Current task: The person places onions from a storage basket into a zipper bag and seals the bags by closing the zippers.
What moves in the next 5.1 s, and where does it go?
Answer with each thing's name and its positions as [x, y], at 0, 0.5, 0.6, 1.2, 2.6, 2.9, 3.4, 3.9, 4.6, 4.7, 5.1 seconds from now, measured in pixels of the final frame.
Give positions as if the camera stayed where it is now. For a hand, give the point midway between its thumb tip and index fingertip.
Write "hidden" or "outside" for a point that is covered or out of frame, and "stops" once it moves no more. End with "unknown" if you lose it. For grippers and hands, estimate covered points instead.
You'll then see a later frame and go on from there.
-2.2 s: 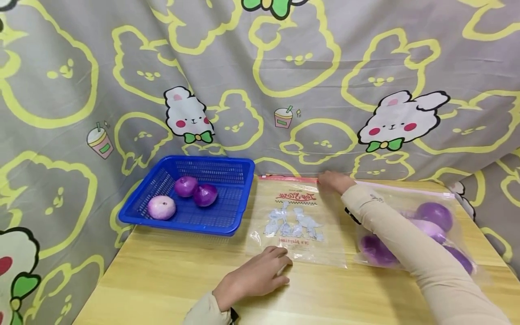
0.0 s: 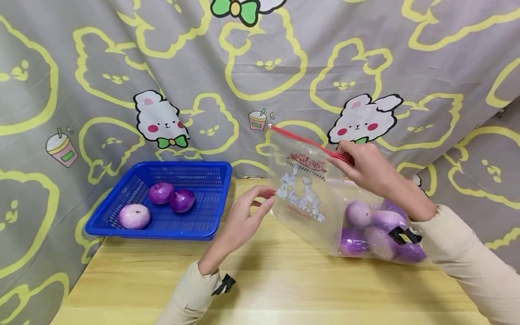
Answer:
red-zipper printed bag: [306, 188] [268, 183] [272, 190] [275, 206] [278, 196] [279, 190] [284, 178] [286, 177] [288, 186] [291, 193] [298, 210]
left hand: [276, 196] [272, 195] [273, 201] [253, 211] [253, 205] [249, 193] [248, 196] [241, 201] [243, 210] [245, 210] [254, 214]
right hand: [337, 161] [298, 219] [286, 231] [256, 210] [273, 194] [292, 193] [309, 184] [323, 187] [326, 204] [325, 205] [311, 209]

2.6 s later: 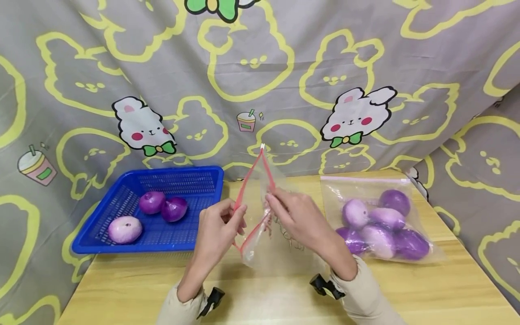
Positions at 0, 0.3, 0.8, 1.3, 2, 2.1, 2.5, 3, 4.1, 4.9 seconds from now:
red-zipper printed bag: [270, 206] [271, 200] [276, 187] [276, 185] [279, 193] [282, 202] [290, 219] [286, 226] [281, 223] [283, 220]
left hand: [245, 214] [240, 203] [239, 206] [231, 213] [235, 221] [237, 221] [247, 224] [246, 228] [193, 220] [172, 207]
right hand: [265, 203] [285, 200] [302, 190] [317, 192] [321, 210] [320, 212] [305, 218] [294, 219] [285, 210] [285, 208]

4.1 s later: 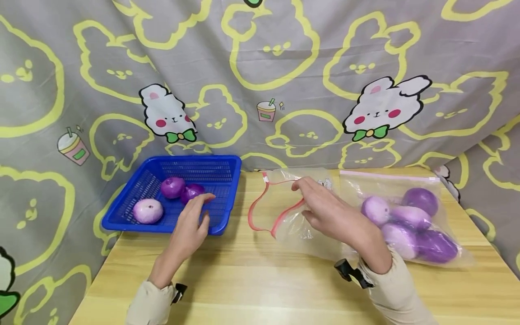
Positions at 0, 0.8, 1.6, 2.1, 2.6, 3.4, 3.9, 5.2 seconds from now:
dark purple onion: [193, 193] [193, 193] [192, 196] [192, 199] [200, 200] [205, 198] [209, 192] [261, 211]
left hand: [210, 206] [191, 193] [191, 199] [190, 203] [199, 200] [205, 196] [205, 191] [255, 212]

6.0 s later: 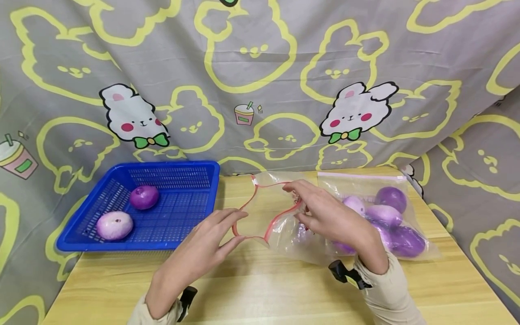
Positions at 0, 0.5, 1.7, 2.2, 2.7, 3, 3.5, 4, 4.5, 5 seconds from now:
pale purple onion: [115, 226] [115, 226] [115, 226] [115, 226] [115, 226] [115, 226] [119, 225] [122, 223] [129, 217] [145, 202]
left hand: [246, 228] [235, 222] [188, 206] [172, 207] [148, 212] [140, 215] [114, 218] [118, 223] [128, 216] [144, 206]
right hand: [290, 201] [293, 200] [294, 199] [295, 199] [299, 197] stops

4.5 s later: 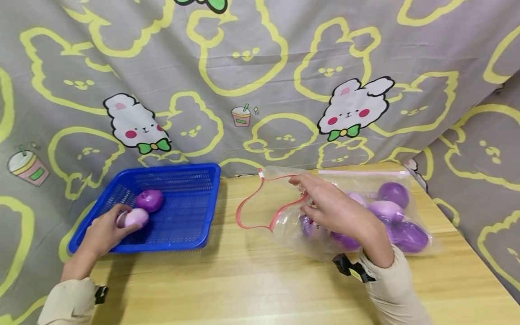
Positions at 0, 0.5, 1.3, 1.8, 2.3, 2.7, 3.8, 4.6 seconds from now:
pale purple onion: [133, 219] [147, 205] [194, 198] [223, 201] [245, 213] [246, 215] [291, 222] [291, 222]
left hand: [134, 219] [148, 209] [190, 199] [220, 199] [245, 209] [246, 209] [227, 203] [183, 195]

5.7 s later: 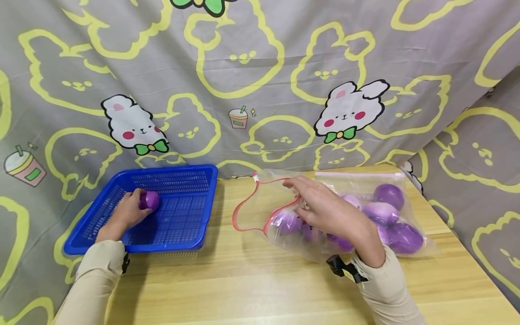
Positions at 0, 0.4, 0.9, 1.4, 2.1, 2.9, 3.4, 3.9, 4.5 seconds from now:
purple and white onion: [148, 200] [155, 206] [161, 202] [165, 200] [171, 196] [187, 194] [200, 192] [218, 193] [236, 200]
left hand: [145, 204] [156, 209] [162, 201] [169, 196] [172, 187] [191, 187] [205, 188] [225, 192] [238, 201]

